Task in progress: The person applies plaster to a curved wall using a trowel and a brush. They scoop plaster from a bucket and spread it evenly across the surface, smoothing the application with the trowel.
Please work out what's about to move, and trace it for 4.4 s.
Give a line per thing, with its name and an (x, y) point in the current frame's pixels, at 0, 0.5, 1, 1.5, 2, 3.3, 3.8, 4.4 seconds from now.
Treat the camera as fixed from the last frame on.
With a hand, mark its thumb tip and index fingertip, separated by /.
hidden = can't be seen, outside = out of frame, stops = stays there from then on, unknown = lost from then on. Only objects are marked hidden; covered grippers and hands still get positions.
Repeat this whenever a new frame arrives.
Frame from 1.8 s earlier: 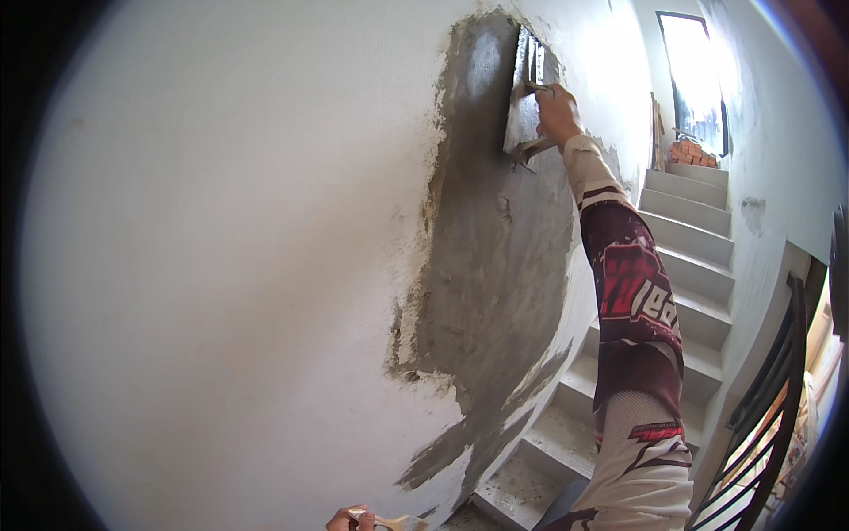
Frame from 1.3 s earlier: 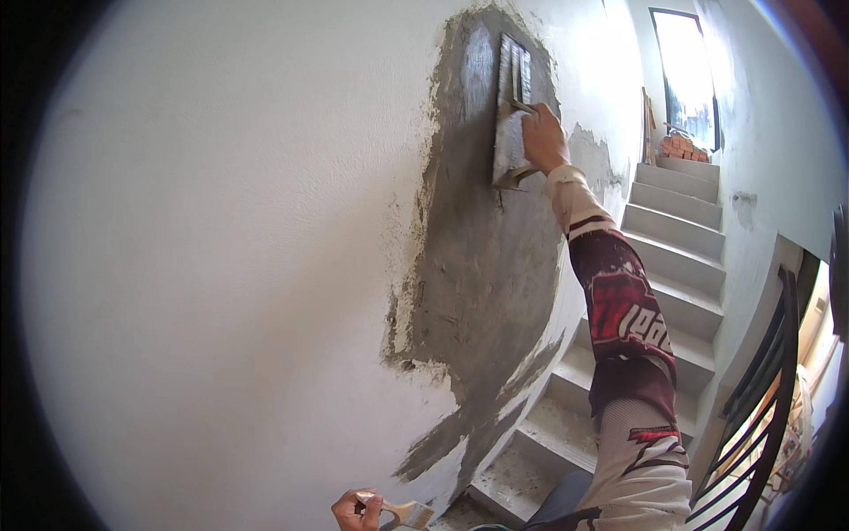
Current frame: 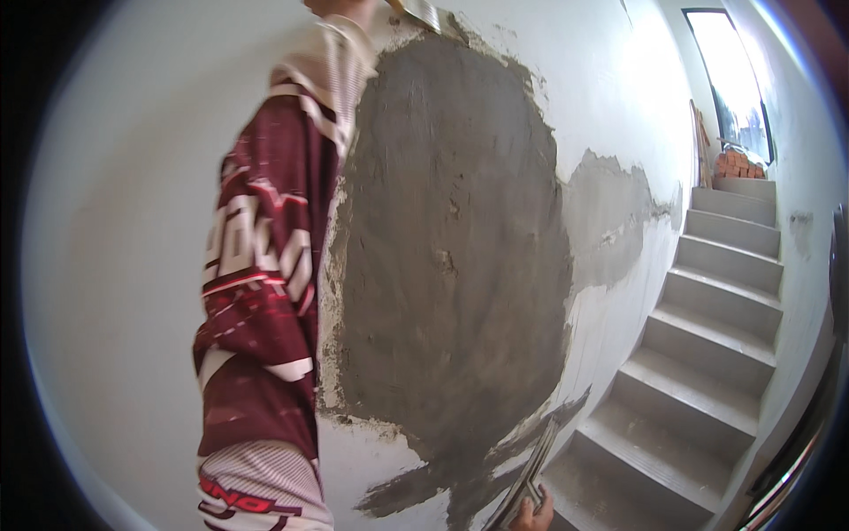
rectangular steel finishing trowel: (528, 481) (513, 174) (491, 99) (447, 82) (514, 101) (452, 69) (474, 80) (500, 91)
wooden-handled paintbrush: (409, 9) (208, 198) (217, 478) (272, 505) (294, 516) (303, 520) (306, 523) (327, 518)
left hand: outside (138, 160)/(146, 165) (166, 455)/(173, 451) (232, 489)/(237, 489) (258, 500)/(262, 500) (270, 503)/(274, 502) (276, 506)/(279, 505) (292, 502)/(294, 500)
right hand: (529, 497)/(539, 485) (528, 184)/(535, 171) (493, 95)/(496, 82) (472, 86)/(474, 74) (512, 108)/(511, 95) (465, 98)/(466, 73) (494, 94)/(487, 76) (503, 90)/(504, 76)

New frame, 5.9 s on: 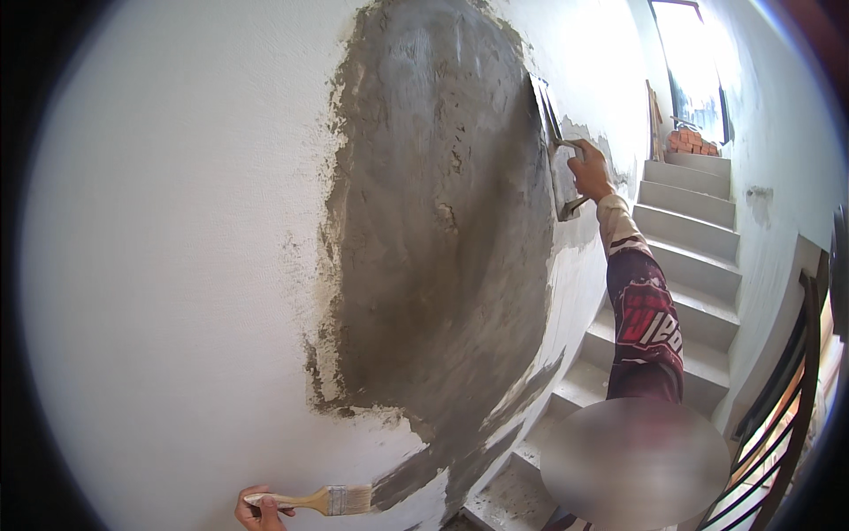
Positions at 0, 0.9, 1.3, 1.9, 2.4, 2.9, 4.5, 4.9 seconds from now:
rectangular steel finishing trowel: (556, 147) (555, 103) (555, 106) (526, 74) (515, 63) (523, 113) (444, 302) (402, 29)
wooden-handled paintbrush: (318, 500) (319, 507) (321, 508) (319, 506) (319, 509) (324, 511) (121, 111) outside
left hand: (266, 496)/(268, 488) (271, 498)/(270, 492) (271, 502)/(270, 497) (274, 500)/(273, 495) (278, 499)/(278, 494) (288, 497)/(287, 494) unknown
right hand: (573, 158)/(568, 143) (580, 118)/(566, 104) (579, 112)/(563, 99) (544, 86)/(533, 71) (532, 62)/(520, 47) (543, 141)/(571, 117) (460, 354)/(471, 317) (400, 44)/(411, 30)

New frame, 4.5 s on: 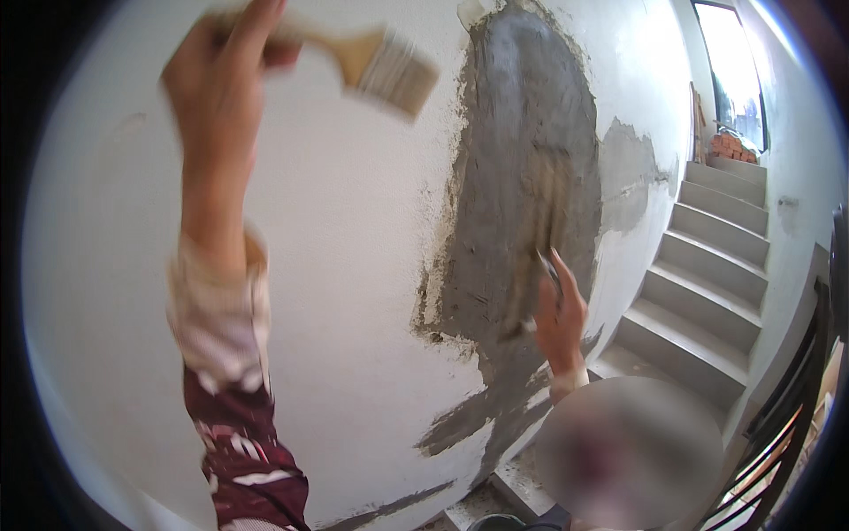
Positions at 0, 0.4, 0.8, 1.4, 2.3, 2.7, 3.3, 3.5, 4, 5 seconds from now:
rectangular steel finishing trowel: (537, 246) (507, 38) (502, 125) (511, 81) (496, 173) (529, 95) (504, 128) (472, 315) (481, 164) (470, 232)
wooden-handled paintbrush: (352, 56) (343, 462) (355, 470) (360, 475) (358, 472) (360, 468) (356, 471) (358, 472) (355, 463) (326, 192)
left hand: (284, 5)/(277, 20) (305, 457)/(305, 453) (320, 457)/(321, 456) (328, 462)/(327, 460) (331, 465)/(324, 459) (334, 463)/(329, 456) (330, 463)/(326, 458) (332, 461)/(329, 458) (317, 448)/(315, 447) (251, 128)/(249, 147)
right hand: (547, 285)/(555, 259) (507, 51)/(514, 40) (516, 122)/(524, 113) (525, 87)/(538, 78) (514, 159)/(527, 150) (538, 112)/(550, 101) (519, 145)/(525, 131) (481, 331)/(485, 314) (492, 177)/(500, 162) (483, 253)/(487, 235)

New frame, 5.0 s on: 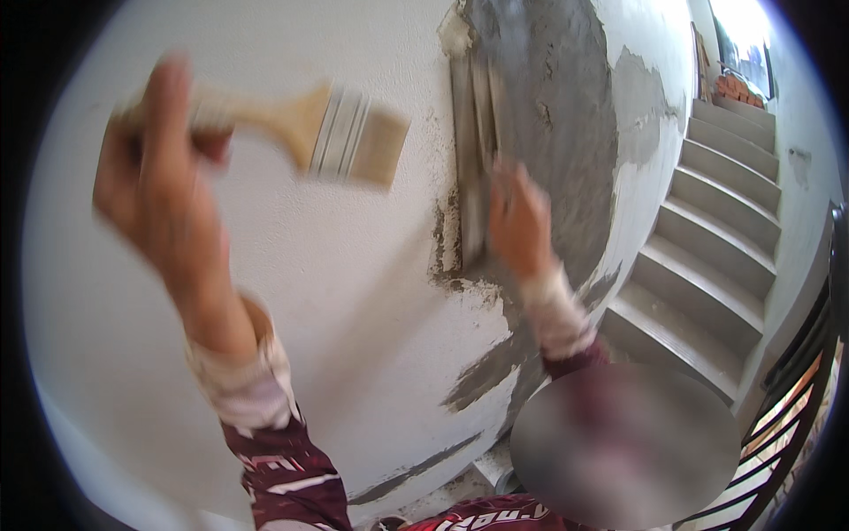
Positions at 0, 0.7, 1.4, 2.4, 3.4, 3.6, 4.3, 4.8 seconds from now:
rectangular steel finishing trowel: (479, 162) (485, 102) outside (484, 255) (496, 329) (515, 262) (522, 153) (526, 246)
wooden-handled paintbrush: (292, 126) (397, 445) (396, 443) (390, 445) (506, 132) (453, 223) (380, 444) (385, 442)
left hand: (181, 69)/(190, 97) (378, 435)/(371, 430) (373, 435)/(366, 431) (357, 435)/(354, 428) (530, 66)/(507, 73) (401, 170)/(392, 177) (343, 440)/(339, 435) (353, 432)/(347, 428)
right hand: (497, 184)/(499, 164) (511, 120)/(512, 100) outside (496, 286)/(500, 266) (497, 348)/(523, 327) (521, 285)/(538, 266) (541, 176)/(541, 161) (532, 275)/(541, 256)

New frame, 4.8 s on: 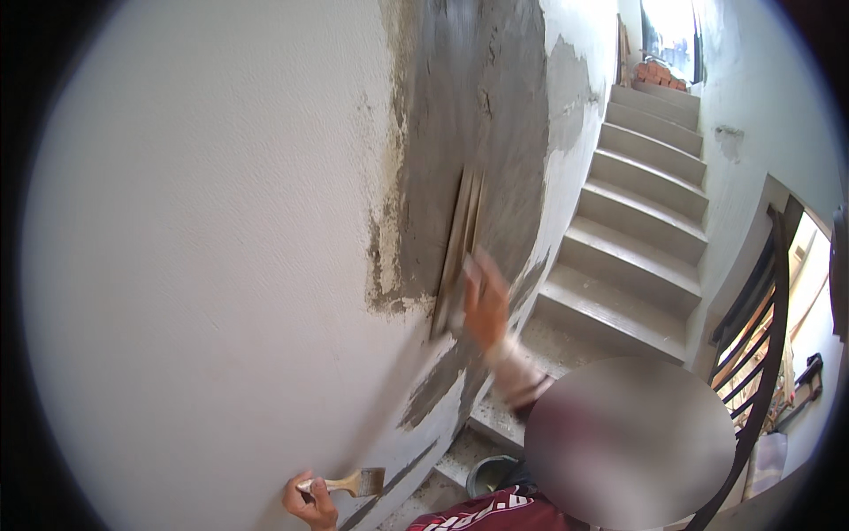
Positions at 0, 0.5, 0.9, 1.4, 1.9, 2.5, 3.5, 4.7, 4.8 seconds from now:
rectangular steel finishing trowel: (459, 252) (442, 279) (504, 151) (475, 300) (455, 366) (435, 399) (589, 471) outside outside
wooden-handled paintbrush: (350, 483) (347, 487) (349, 486) (347, 489) (348, 492) (349, 490) (469, 488) (495, 488) (495, 488)
left hand: (315, 481)/(306, 477) (317, 483)/(309, 481) (316, 482)/(308, 479) (309, 481)/(300, 473) (309, 474)/(303, 469) (312, 475)/(305, 471) (455, 490)/(453, 492) outside outside
right hand: (469, 283)/(476, 261) (455, 305)/(463, 280) (515, 156)/(516, 152) (485, 306)/(489, 296) (461, 377)/(466, 366) (435, 417)/(444, 404) (584, 485)/(584, 479) outside outside

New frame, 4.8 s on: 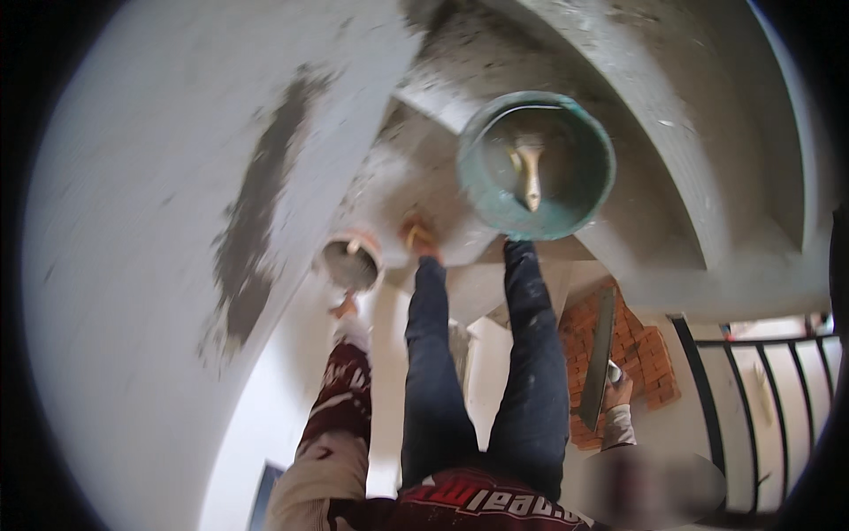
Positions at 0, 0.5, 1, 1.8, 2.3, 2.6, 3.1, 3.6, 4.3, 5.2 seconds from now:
rectangular steel finishing trowel: (598, 361) (565, 365) (580, 342) (583, 337) (593, 335) (630, 325) (740, 225) (673, 150) (708, 185) (265, 509)
white plaster bucket: (350, 263) (357, 281) (732, 458) (691, 103) (762, 136) (762, 136) (745, 129) (721, 116) stops
small scooping trowel with round wooden handle: (353, 248) (362, 250) (714, 322) (703, 125) (739, 151) (774, 131) (757, 62) stops
left hand: (349, 284)/(330, 312) (325, 303)/(334, 301) (542, 442)/(547, 392) (597, 9)/outside (728, 150)/(735, 138) (766, 141)/(768, 111) (743, 47)/outside (422, 387)/(409, 375) (425, 422)/(405, 402) unknown
right hand: (602, 375)/(609, 370) (569, 382)/(579, 383) (580, 367)/(589, 365) (582, 355)/(586, 347) (592, 355)/(592, 348) (625, 345)/(626, 335) (757, 254)/(762, 237) (689, 146)/(692, 140) (716, 245)/(716, 224) (315, 519)/(283, 487)

